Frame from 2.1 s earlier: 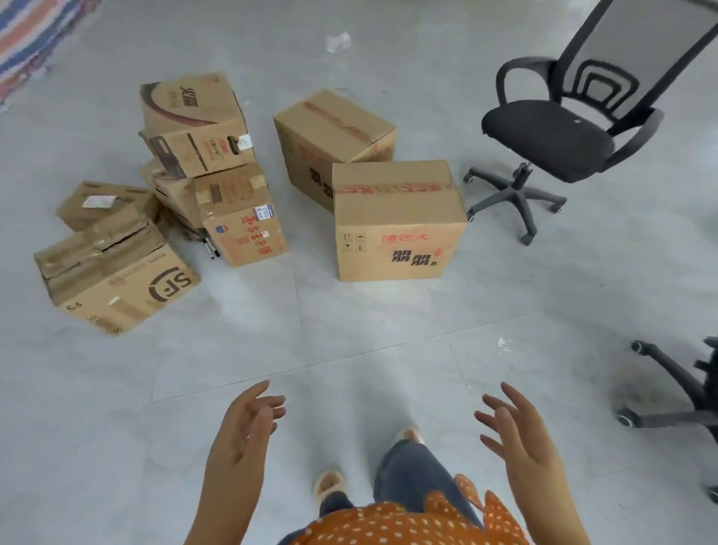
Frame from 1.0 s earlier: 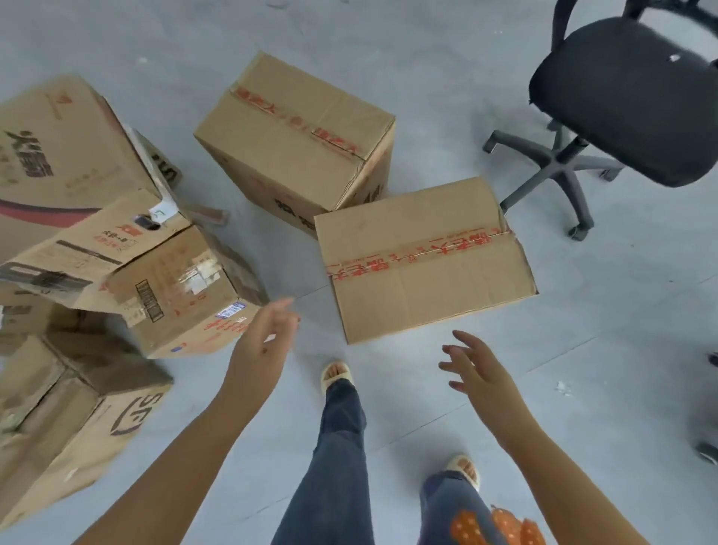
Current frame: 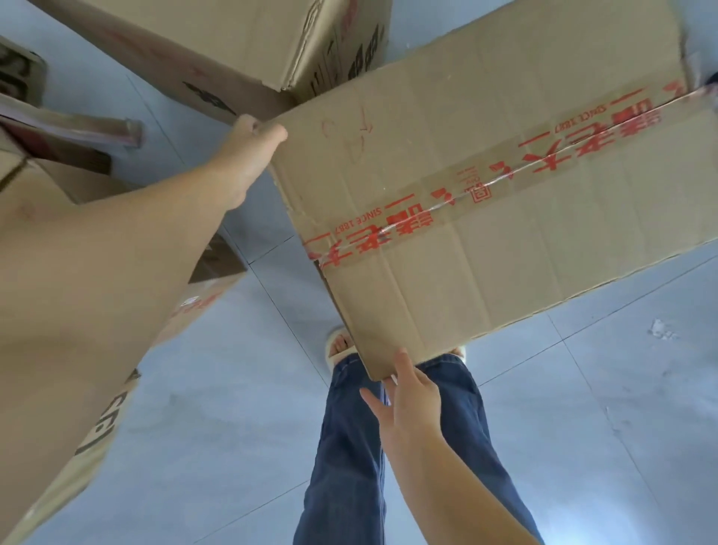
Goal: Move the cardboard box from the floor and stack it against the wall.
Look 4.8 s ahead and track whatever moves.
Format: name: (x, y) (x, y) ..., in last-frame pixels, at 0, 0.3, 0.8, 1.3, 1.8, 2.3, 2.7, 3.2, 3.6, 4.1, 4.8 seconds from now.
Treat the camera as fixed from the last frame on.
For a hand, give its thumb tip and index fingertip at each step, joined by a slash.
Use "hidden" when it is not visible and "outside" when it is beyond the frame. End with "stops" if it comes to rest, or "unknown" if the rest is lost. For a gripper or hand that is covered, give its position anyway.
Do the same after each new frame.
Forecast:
red-printed cardboard box with white labels: (494, 180) (520, 207) (438, 282) (458, 295) outside hidden hidden hidden hidden outside outside
left hand: (282, 125)/(272, 134) (310, 184)/(304, 185) (265, 255)/(240, 273) (294, 312)/(294, 304) unknown
right hand: (394, 351)/(382, 359) (506, 418)/(498, 415) outside outside unknown

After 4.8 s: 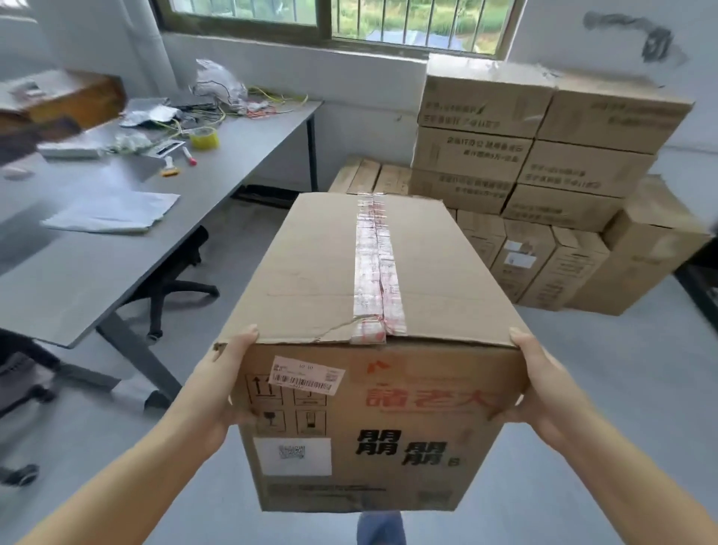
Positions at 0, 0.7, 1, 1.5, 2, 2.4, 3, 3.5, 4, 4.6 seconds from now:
red-printed cardboard box with white labels: (370, 346) (365, 192) (361, 156) (371, 143) (376, 140) (379, 134) (376, 140) (376, 140) hidden hidden
left hand: (256, 323)/(267, 327) (309, 137)/(313, 152) (313, 99)/(315, 110) (334, 106)/(331, 115) (338, 120)/(342, 130) (341, 116)/(340, 128) (346, 97)/(351, 85) (363, 100)/(372, 100) (343, 173)/(356, 165) (346, 327)/(346, 333)
right hand: (511, 328)/(492, 325) (435, 144)/(427, 144) (415, 111)/(410, 116) (406, 118)/(404, 118) (406, 128)/(405, 144) (408, 122)/(407, 140) (395, 91)/(410, 106) (375, 121)/(400, 152) (284, 185)/(305, 224) (198, 398)/(174, 425)

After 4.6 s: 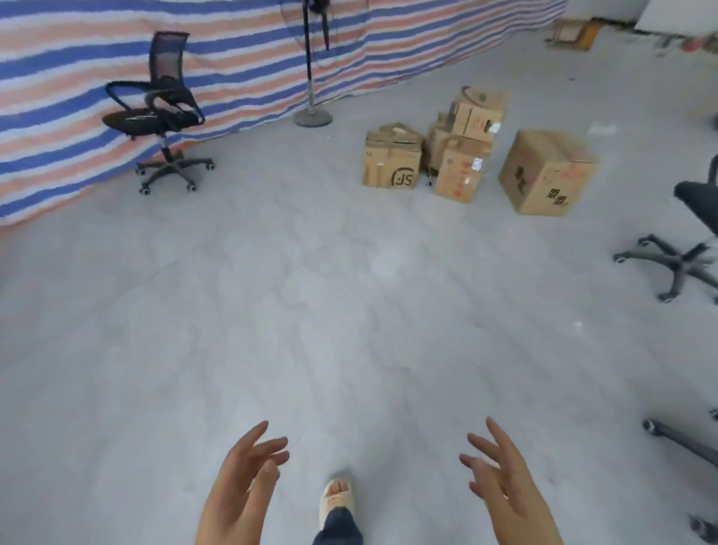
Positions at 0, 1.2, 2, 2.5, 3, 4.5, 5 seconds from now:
red-printed cardboard box with red-lettered tape: (546, 172) (546, 172) (546, 172) (546, 172) (546, 172) (550, 154) (548, 155)
left hand: (273, 460)/(283, 420) (505, 154)/(504, 149) (572, 98)/(572, 100) (599, 94)/(599, 91) (606, 69)/(604, 68) (546, 131)/(544, 129) (542, 123)/(538, 125)
right hand: (466, 452)/(481, 414) (599, 184)/(607, 182) (664, 103)/(660, 127) (673, 111)/(672, 107) (667, 84)/(665, 85) (594, 133)/(590, 140) (584, 123)/(582, 129)

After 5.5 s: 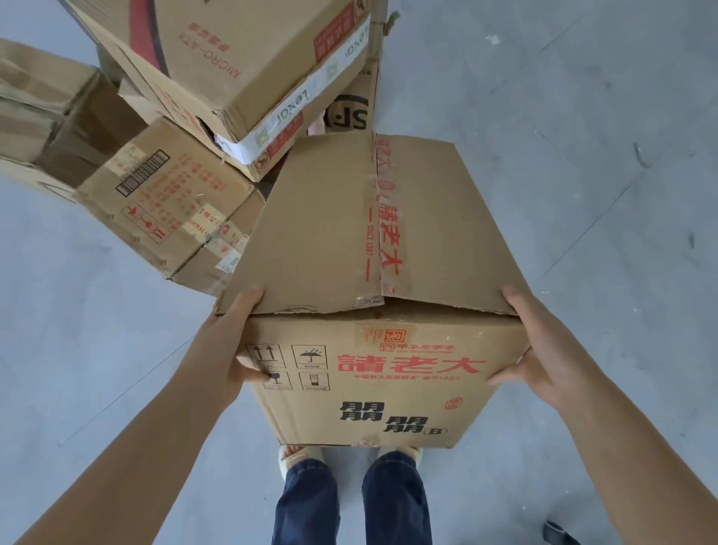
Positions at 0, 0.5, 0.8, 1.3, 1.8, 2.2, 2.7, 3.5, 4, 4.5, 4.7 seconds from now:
red-printed cardboard box with red-lettered tape: (376, 292) (343, 400) outside hidden hidden hidden hidden hidden hidden hidden hidden
left hand: (263, 295)/(253, 293) outside unknown
right hand: (500, 287)/(484, 287) (566, 431)/(530, 413) outside unknown

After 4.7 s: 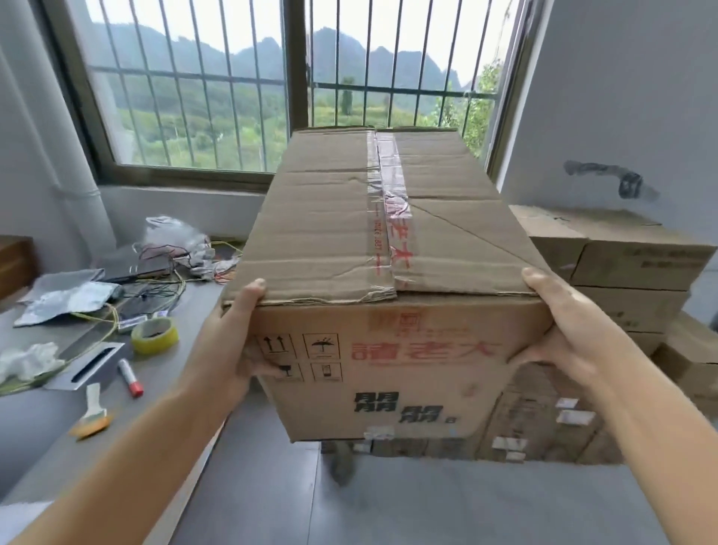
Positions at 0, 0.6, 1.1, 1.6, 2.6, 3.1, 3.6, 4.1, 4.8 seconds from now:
red-printed cardboard box with red-lettered tape: (384, 287) (404, 213) (399, 203) (397, 196) (400, 185) (400, 185) hidden hidden hidden
left hand: (264, 276)/(269, 279) (345, 154)/(336, 167) (349, 180)/(333, 186) (354, 170)/(340, 175) (373, 268)/(378, 253) (409, 299)/(418, 294) (439, 370)/(458, 376) outside unknown
right hand: (521, 266)/(504, 262) (461, 173)/(475, 170) (445, 187)/(456, 185) (440, 180)/(452, 179) (466, 276)/(472, 251) (476, 331)/(504, 357) (455, 461)/(498, 544) unknown

